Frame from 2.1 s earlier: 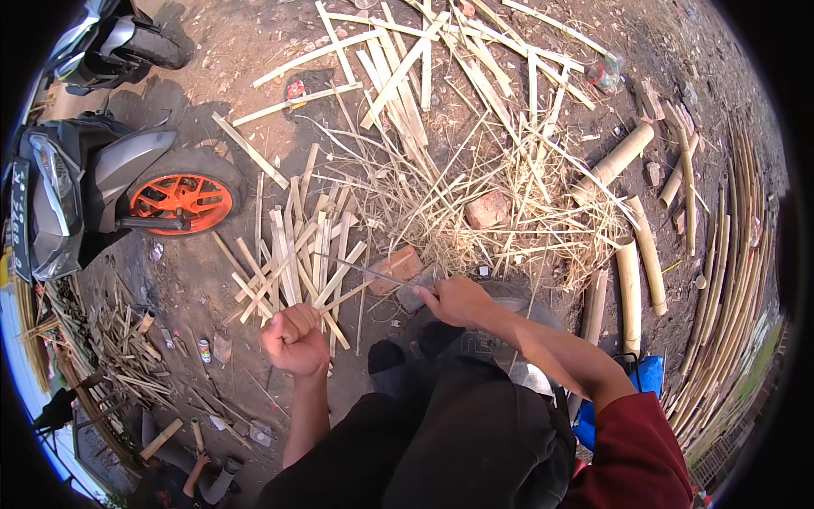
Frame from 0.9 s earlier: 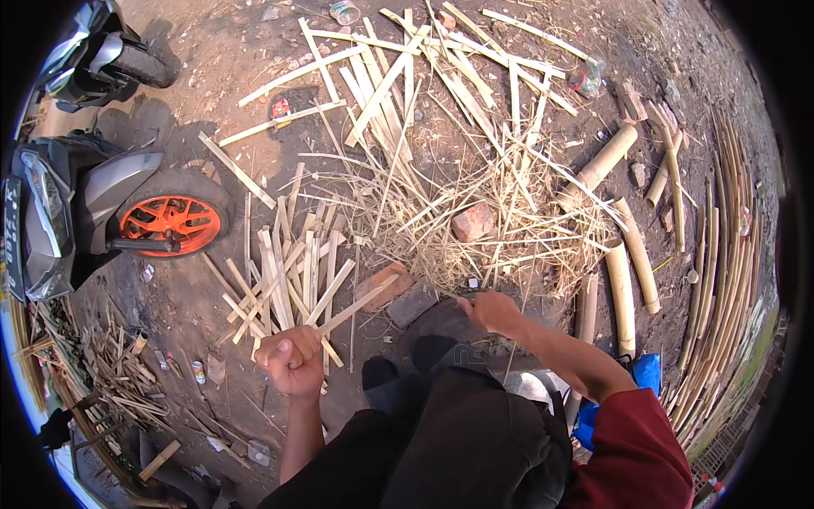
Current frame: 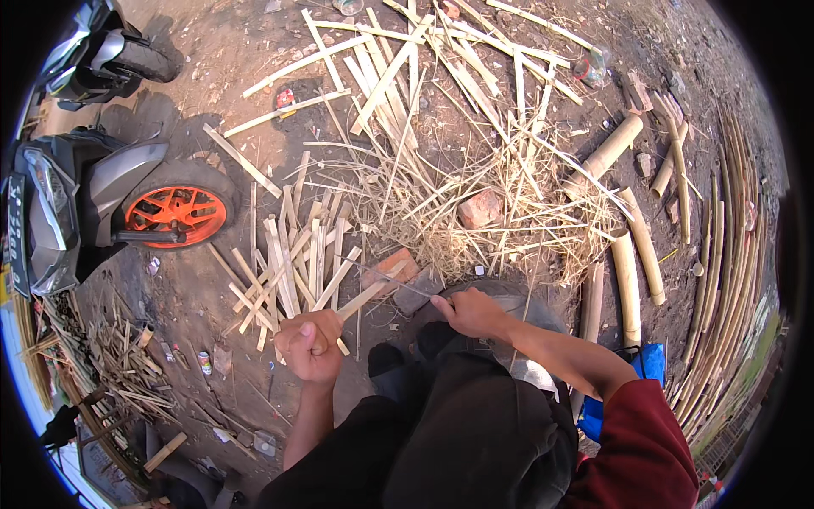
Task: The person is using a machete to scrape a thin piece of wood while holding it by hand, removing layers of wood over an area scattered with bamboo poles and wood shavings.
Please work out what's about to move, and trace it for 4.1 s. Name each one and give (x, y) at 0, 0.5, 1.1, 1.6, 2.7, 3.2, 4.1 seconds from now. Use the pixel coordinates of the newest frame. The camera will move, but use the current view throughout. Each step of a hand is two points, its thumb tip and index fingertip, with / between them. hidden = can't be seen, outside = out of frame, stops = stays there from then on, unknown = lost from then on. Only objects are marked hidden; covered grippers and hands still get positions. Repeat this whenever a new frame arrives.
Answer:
machete: (401, 284) (384, 285) (414, 272) (425, 289) (357, 288) (340, 301) (403, 272)
left hand: (302, 328)/(311, 357) (303, 328)/(309, 354) (298, 330)/(305, 355) (285, 327)/(295, 355) (315, 349)/(319, 367) (340, 358)/(337, 367) (342, 365)/(332, 372)
right hand: (433, 306)/(456, 320) (418, 303)/(438, 318) (430, 289)/(450, 299) (457, 302)/(474, 313) (407, 302)/(428, 312) (401, 321)/(424, 331) (433, 282)/(450, 299)

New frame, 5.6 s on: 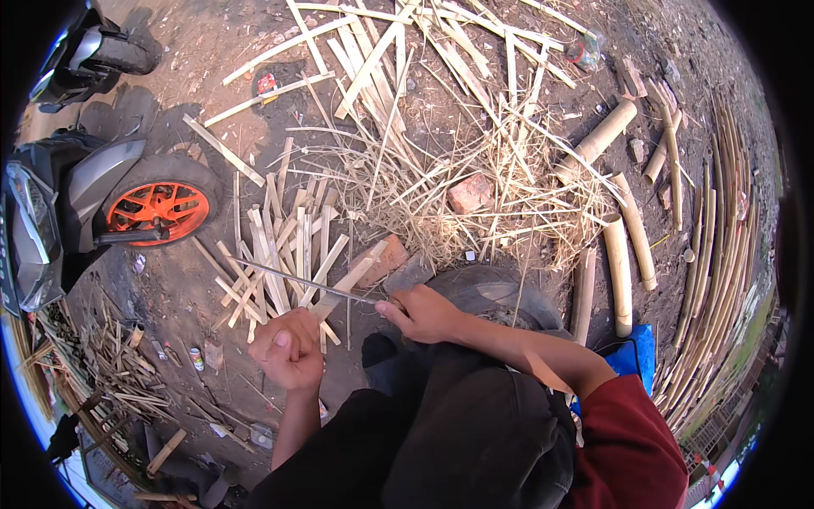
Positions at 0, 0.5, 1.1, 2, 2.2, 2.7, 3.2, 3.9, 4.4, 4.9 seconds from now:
machete: (318, 286) (321, 273) (312, 278) (328, 255) (375, 248) (395, 251) (409, 255) (406, 235) (371, 230) (292, 250)
thin bamboo strip: (331, 300) (321, 295) (322, 284) (311, 275) (307, 282) (301, 285) (294, 289) (291, 306) (291, 319) (295, 311)
left hand: (281, 335)/(294, 358) (252, 315)/(284, 341) (265, 291)/(288, 324) (238, 277)/(259, 302) (237, 286)/(258, 310) (229, 291)/(249, 314) (216, 298)/(235, 319) (297, 314)/(286, 288) (298, 319)/(286, 313) (300, 307)/(287, 299)
right hand: (383, 304)/(407, 312) (377, 295)/(392, 315) (372, 301)/(392, 317) (374, 279)/(390, 293) (391, 258)/(411, 268) (405, 261)/(420, 271) (420, 263)/(436, 273) (454, 256)/(474, 282) (431, 256)/(454, 283) (367, 291)/(392, 326)

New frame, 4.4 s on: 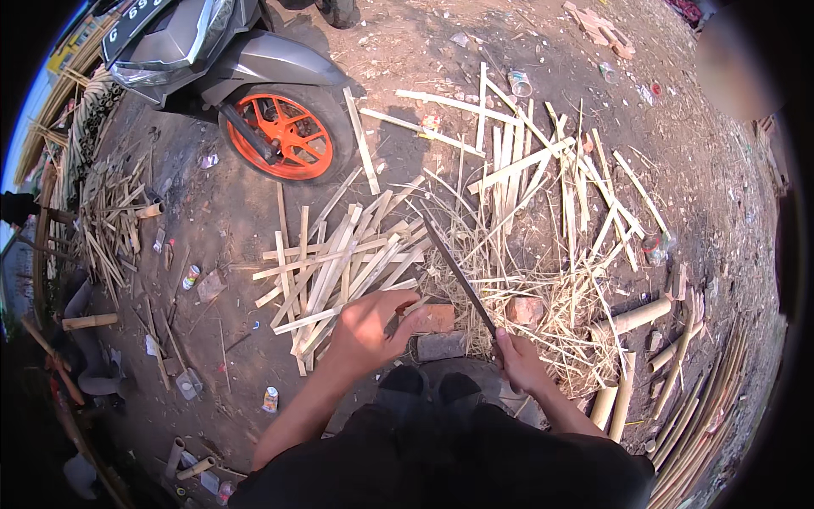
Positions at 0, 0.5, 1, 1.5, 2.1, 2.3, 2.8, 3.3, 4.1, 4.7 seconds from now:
machete: (467, 288) (430, 260) (413, 249) (398, 269) (403, 288) (367, 270) (379, 279) (406, 302) (364, 278) (442, 320)
thin bamboo strip: (412, 307) (413, 304) (411, 300) (409, 299) (402, 302) (402, 302) (400, 299) (397, 301) (396, 305) (385, 300)
left hand: (417, 311)/(414, 300) (419, 303)/(415, 290) (415, 298)/(413, 300) (407, 300)/(404, 305) (382, 305)/(380, 311) (384, 306)/(382, 313) (372, 300)/(373, 309) (369, 307)/(369, 314) (375, 310)/(375, 315) (352, 301)/(350, 308)
right hand: (501, 331)/(501, 361) (471, 324)/(463, 361) (462, 327)/(448, 359) (446, 331)/(444, 353) (439, 336)/(438, 353) (422, 328)/(420, 344) (425, 327)/(426, 346) (430, 328)/(432, 348) (415, 329)/(417, 341) (459, 339)/(465, 359)

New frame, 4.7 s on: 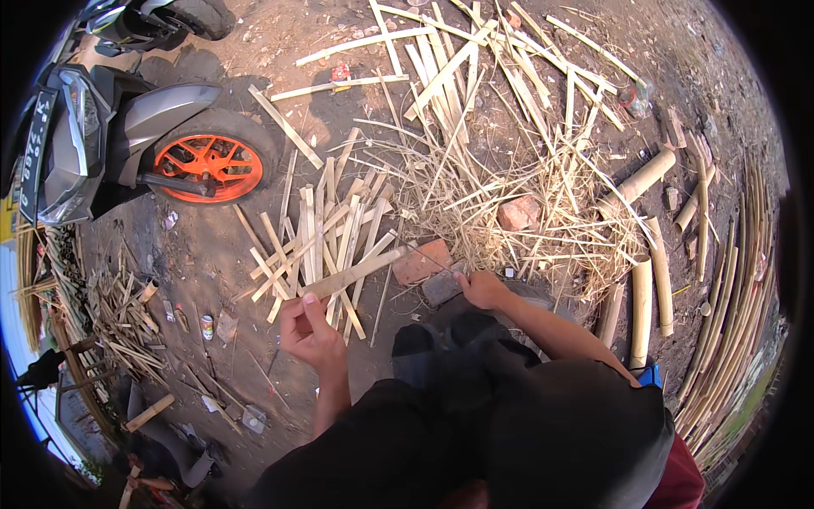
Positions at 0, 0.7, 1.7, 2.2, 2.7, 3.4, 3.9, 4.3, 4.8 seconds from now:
machete: (432, 261) (433, 239) (497, 148) (377, 268) (557, 109) (512, 131) (340, 270) (515, 127) (433, 129)
thin bamboo strip: (341, 280) (347, 270) (434, 232) (389, 254) (358, 281) (362, 290) (392, 246) (376, 290) (336, 217)
left hand: (308, 297)/(312, 303) (282, 302)/(276, 294) (397, 266)/(388, 256) (377, 285)/(386, 316) (342, 311)/(363, 335) (355, 327)/(360, 341) (382, 285)/(380, 289) (370, 325)/(368, 332) (354, 266)/(365, 270)
right hand: (456, 273)/(474, 289) (454, 267)/(469, 290) (438, 228)/(454, 237) (445, 281)/(468, 256) (567, 124)/(580, 150) (525, 156)/(538, 165) (415, 282)/(444, 260) (529, 147)/(549, 169) (440, 213)/(445, 228)

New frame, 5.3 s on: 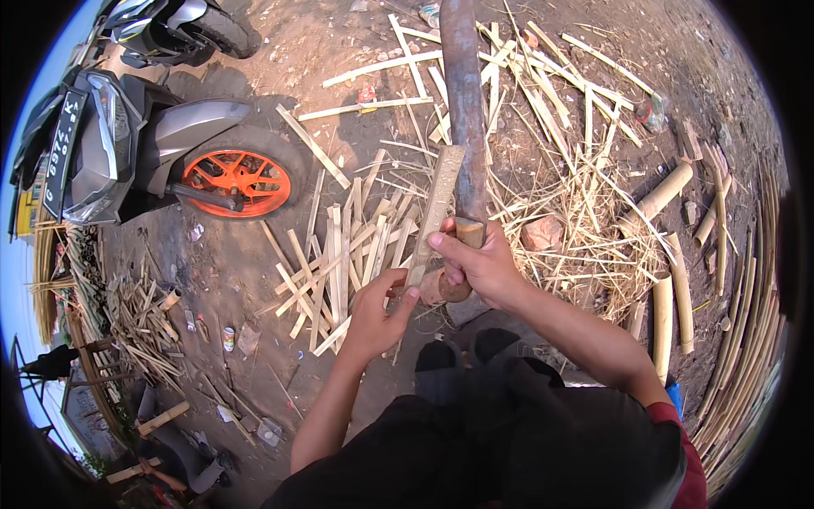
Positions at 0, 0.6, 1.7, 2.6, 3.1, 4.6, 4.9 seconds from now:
machete: (467, 121) (463, 211) (430, 286) (474, 283) (495, 286) (471, 277) (492, 235)
thin bamboo strip: (427, 239) (404, 292) (389, 299) (377, 307) (383, 303) (363, 300) (394, 294)
left hand: (412, 286)/(409, 278) (399, 297)/(391, 289) (355, 308)/(356, 306) (344, 316)/(345, 312) (348, 312)/(350, 309) (288, 339)/(289, 337) (310, 350)/(317, 346)
right hand: (435, 236)/(437, 236) (490, 253)/(502, 272) (480, 300)/(495, 316) (491, 284)/(513, 299) (507, 290)/(526, 307) (505, 293)/(519, 309) (523, 265)/(527, 296)

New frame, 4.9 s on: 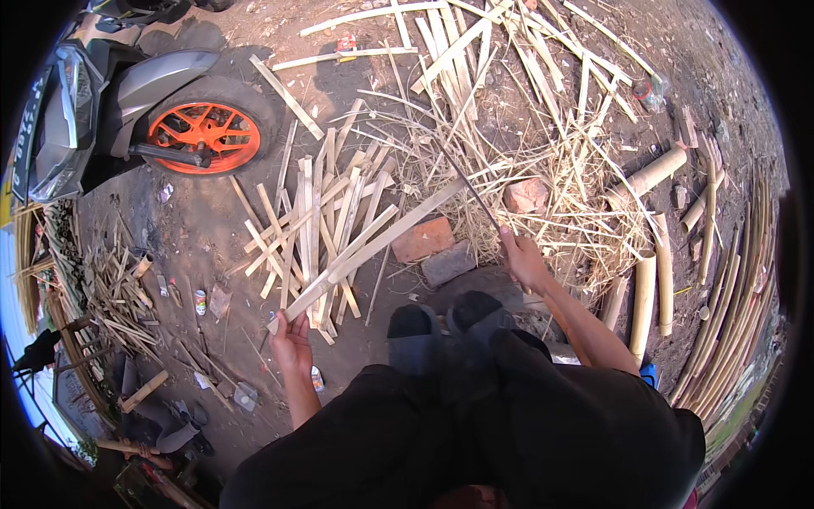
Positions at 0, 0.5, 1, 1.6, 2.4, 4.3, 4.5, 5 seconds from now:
machete: (473, 193) (522, 207) (556, 177) (554, 182) (554, 182) (554, 182) (554, 182) (545, 181)
thin bamboo strip: (366, 252) (330, 236) (330, 236) (330, 236) (330, 236) hidden hidden hidden
wide bamboo slat: (441, 79) (441, 79) (441, 79) (441, 79) (445, 81) outside outside (240, 170)
left hand: (277, 313)/(284, 308) (320, 351)/(321, 357) (348, 353)/(346, 353) (356, 391)/(355, 391) (349, 392)/(348, 393) (432, 27)/(426, 25) outside (338, 198)/(333, 194)
right hand: (506, 228)/(508, 261) (531, 232)/(534, 256) (552, 225)/(568, 222) (465, 160)/(473, 158) (463, 154)/(468, 153) (522, 173)/(535, 129) (460, 160)/(476, 133) (537, 227)/(557, 217)

